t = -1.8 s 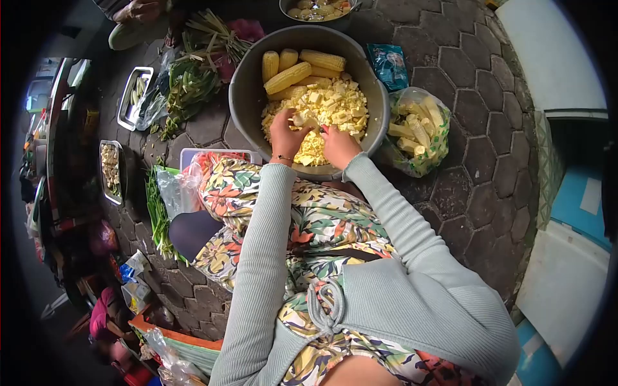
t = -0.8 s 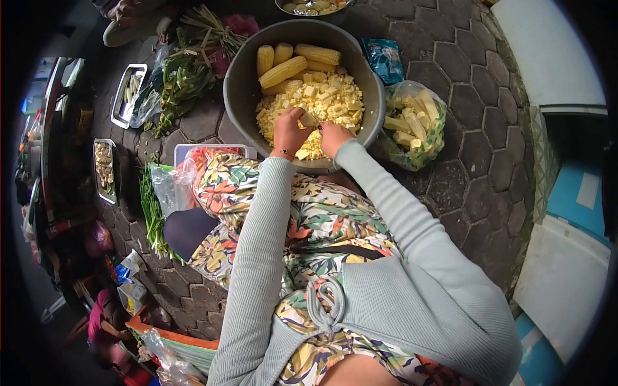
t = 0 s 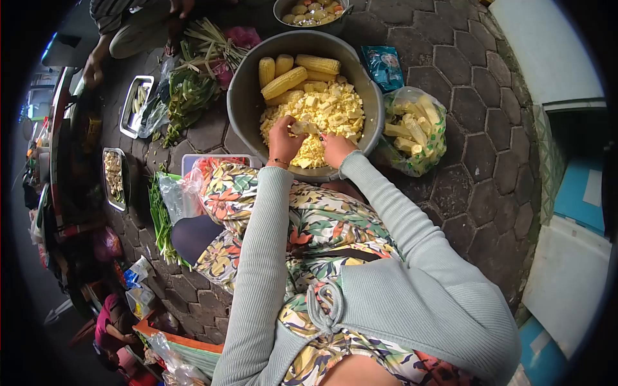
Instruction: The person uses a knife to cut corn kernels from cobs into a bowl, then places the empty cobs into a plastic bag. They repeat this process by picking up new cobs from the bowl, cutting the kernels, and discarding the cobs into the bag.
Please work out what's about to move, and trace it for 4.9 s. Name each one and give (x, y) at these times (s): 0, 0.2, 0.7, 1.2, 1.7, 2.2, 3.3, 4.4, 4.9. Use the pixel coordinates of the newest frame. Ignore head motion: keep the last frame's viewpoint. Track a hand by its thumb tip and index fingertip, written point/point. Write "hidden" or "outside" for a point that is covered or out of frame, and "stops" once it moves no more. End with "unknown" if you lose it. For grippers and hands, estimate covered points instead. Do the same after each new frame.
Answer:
partly stripped corn cob: (303, 127) (303, 129) (303, 130) (297, 129) (296, 127) (300, 129) (298, 128) (294, 135) (297, 138)
left hand: (306, 134)/(296, 124) (303, 135)/(294, 123) (301, 135)/(292, 125) (303, 133)/(290, 126) (304, 133)/(293, 120) (305, 133)/(298, 124) (303, 130)/(290, 126) (284, 145)/(280, 137) (285, 143)/(286, 139)

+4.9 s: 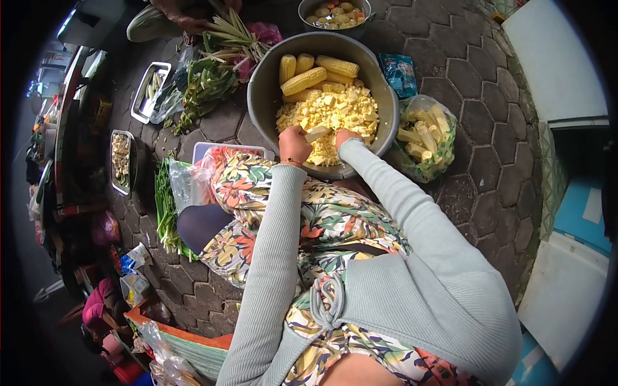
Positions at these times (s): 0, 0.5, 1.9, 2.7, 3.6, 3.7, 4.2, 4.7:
red-handled knife: hidden hidden hidden hidden (360, 134) (386, 136) (457, 128) (459, 135)
partly stripped corn cob: (314, 134) (318, 135) (320, 139) (316, 137) (320, 116) (332, 119) (421, 115) (437, 140)
left hand: (303, 138)/(304, 134) (306, 141)/(311, 135) (310, 148)/(310, 144) (308, 146)/(302, 143) (302, 118)/(310, 123) (313, 117)/(318, 121) (420, 110)/(418, 115) (433, 144)/(433, 136)
right hand: (341, 140)/(344, 139) (345, 144)/(347, 142) (344, 133)/(346, 132) (347, 140)/(352, 143) (363, 146)/(373, 127) (387, 147)/(400, 128) (449, 145)/(464, 130) (447, 144)/(465, 140)

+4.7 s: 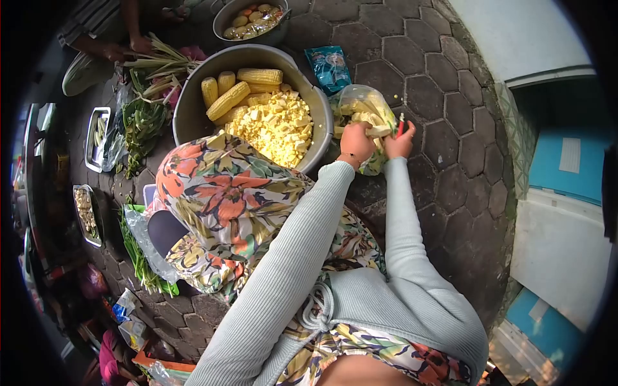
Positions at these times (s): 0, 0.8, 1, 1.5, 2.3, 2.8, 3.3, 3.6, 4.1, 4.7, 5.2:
red-handled knife: (402, 119) (340, 108) (309, 121) (315, 119) (263, 106) (270, 124) (256, 153) (263, 149) (268, 151) (265, 147) (254, 145)
yellow corn cob: (228, 101) (228, 101) (230, 97) (230, 101) (250, 122) (242, 139) stops
left hand: (371, 136)/(370, 127) (273, 90)/(273, 78) (224, 111)/(221, 96) (229, 109)/(218, 106) (256, 142)/(250, 115) (238, 139)/(235, 129) (241, 145)/(235, 134) (248, 142)/(241, 129) (243, 144)/(236, 130) (238, 141)/(233, 128) (241, 138)/(235, 130)
right hand: (389, 131)/(410, 122) (324, 123)/(329, 115) (299, 134)/(303, 132) (302, 135)/(306, 127) (247, 139)/(256, 111) (261, 142)/(273, 131) (262, 160)/(270, 159) (268, 158)/(270, 152) (270, 162)/(274, 161) (270, 159)/(276, 157) (256, 153)/(263, 149)

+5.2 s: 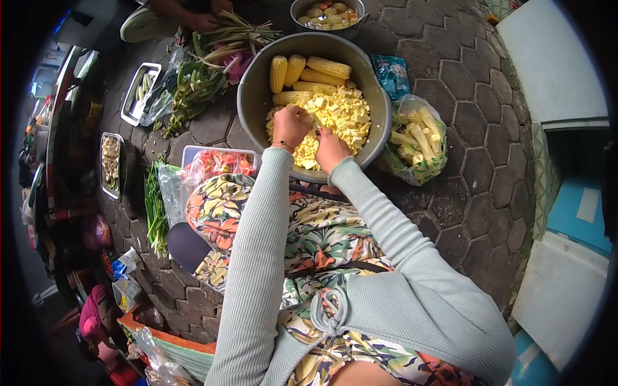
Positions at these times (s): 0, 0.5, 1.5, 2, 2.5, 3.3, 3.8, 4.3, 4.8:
red-handled knife: (319, 129) (324, 137) (326, 132) (327, 129) (324, 130) (329, 144) (341, 142) (331, 138) (329, 145)
left hand: (308, 120)/(303, 110) (311, 123)/(304, 111) (303, 122)/(292, 110) (307, 120)/(304, 106) (310, 121)/(303, 112) (314, 122)/(308, 112) (310, 123)/(301, 117) (317, 131)/(311, 119) (319, 131)/(314, 121)
right hand: (321, 137)/(327, 135) (329, 152)/(331, 149) (332, 153)/(335, 153) (329, 137)/(335, 137) (325, 139)/(332, 138) (332, 152)/(333, 148) (343, 152)/(347, 154) (332, 146)/(340, 146) (333, 150)/(338, 149)

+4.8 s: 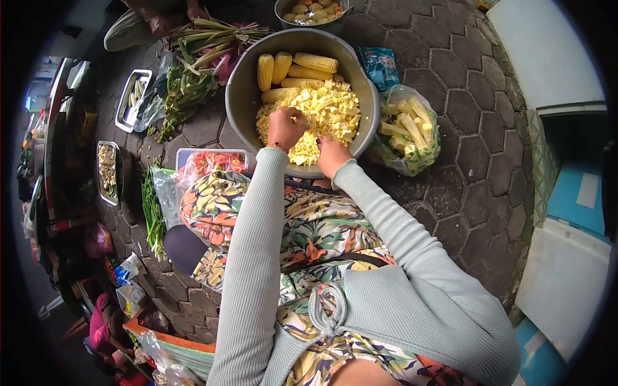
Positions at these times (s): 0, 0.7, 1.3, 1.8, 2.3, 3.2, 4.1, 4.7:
red-handled knife: (318, 139) (318, 138) (322, 139) (326, 140) (313, 126) (311, 133) hidden hidden
left hand: (307, 126)/(301, 116) (306, 128)/(298, 118) (302, 123)/(296, 115) (289, 117)/(279, 112) (299, 121)/(290, 110) (302, 125)/(297, 121) (302, 125)/(296, 121) (291, 126)/(290, 118)
right hand: (322, 144)/(326, 143) (322, 151)/(323, 147) (317, 148)/(321, 147) (329, 148)/(335, 157) (314, 135)/(321, 133) (318, 140)/(322, 137) (322, 144)/(323, 143) (328, 147)/(332, 147)

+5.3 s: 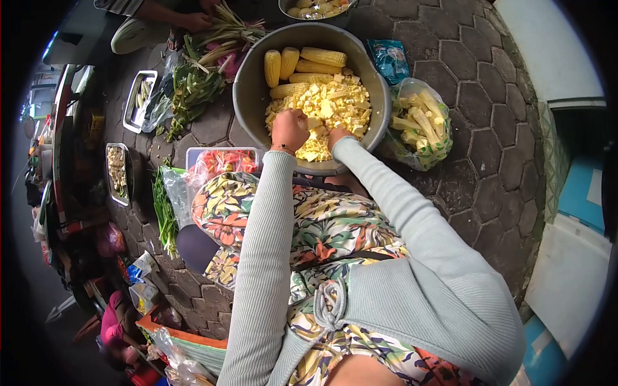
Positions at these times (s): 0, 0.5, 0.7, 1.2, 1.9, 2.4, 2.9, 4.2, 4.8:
left hand: (302, 124)/(303, 120) (302, 128)/(289, 121) (303, 128)/(290, 124) (300, 130)/(293, 126) (297, 122)/(296, 120) (301, 125)/(300, 119) (307, 128)/(297, 124) (304, 124)/(289, 122) (304, 133)/(299, 129)

